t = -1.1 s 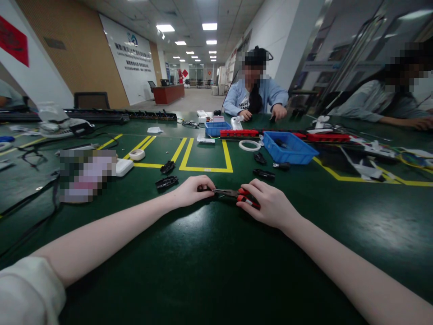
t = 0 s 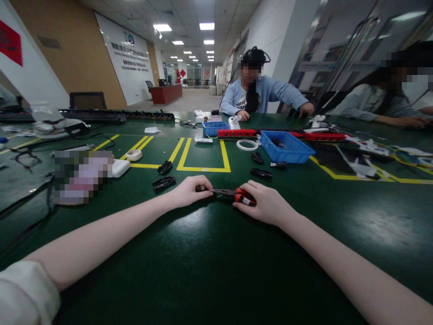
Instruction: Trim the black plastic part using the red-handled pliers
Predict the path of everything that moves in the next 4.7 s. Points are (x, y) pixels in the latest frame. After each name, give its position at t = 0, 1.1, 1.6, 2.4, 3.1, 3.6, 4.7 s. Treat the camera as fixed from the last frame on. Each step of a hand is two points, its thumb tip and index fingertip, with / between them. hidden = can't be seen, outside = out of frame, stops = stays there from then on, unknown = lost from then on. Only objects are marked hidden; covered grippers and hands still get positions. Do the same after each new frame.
right hand: (235, 203)/(238, 194) (238, 199)/(240, 188) (238, 200)/(240, 188) (237, 200)/(239, 186) (241, 196)/(242, 181) (239, 197)/(242, 183) (240, 200)/(242, 190)

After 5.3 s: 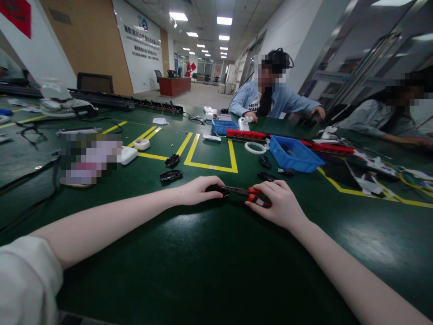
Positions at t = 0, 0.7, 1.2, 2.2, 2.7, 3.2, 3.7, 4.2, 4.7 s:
right hand: (248, 202)/(251, 191) (249, 201)/(253, 187) (250, 201)/(252, 187) (253, 198)/(252, 189) (254, 198)/(252, 188) (256, 197)/(253, 187) (255, 198)/(253, 188) (254, 200)/(253, 190) (252, 201)/(250, 192)

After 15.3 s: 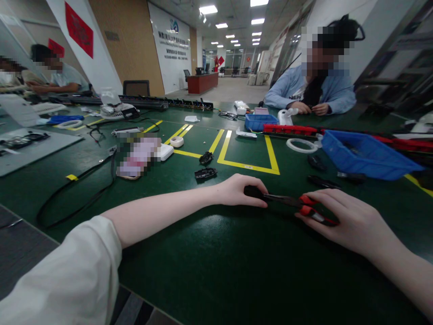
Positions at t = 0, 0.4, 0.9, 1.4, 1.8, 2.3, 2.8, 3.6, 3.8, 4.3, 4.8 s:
red-handled pliers: (301, 205) (302, 206) (302, 203) (296, 205) (310, 204) (302, 206) (301, 209) (303, 203) (316, 199) (269, 254) (270, 253)
black plastic part: (255, 192) (256, 196) (255, 195) (256, 197) (252, 184) (251, 186) (251, 188) (260, 198) (262, 198) (295, 195) (328, 191)
left hand: (267, 207)/(268, 199) (264, 210)/(268, 199) (265, 209)/(269, 199) (266, 212)/(270, 201) (262, 192)/(264, 184) (257, 192)/(259, 186) (253, 193)/(262, 187) (261, 206)/(278, 183) (263, 207)/(276, 187) (293, 200)/(306, 184) (323, 198)/(330, 187)
right hand: (305, 215)/(301, 202) (303, 216)/(302, 202) (303, 215)/(303, 200) (295, 216)/(297, 201) (310, 214)/(310, 196) (305, 217)/(298, 196) (307, 219)/(297, 201) (305, 214)/(301, 192) (313, 209)/(313, 184) (275, 274)/(263, 236) (277, 275)/(263, 233)

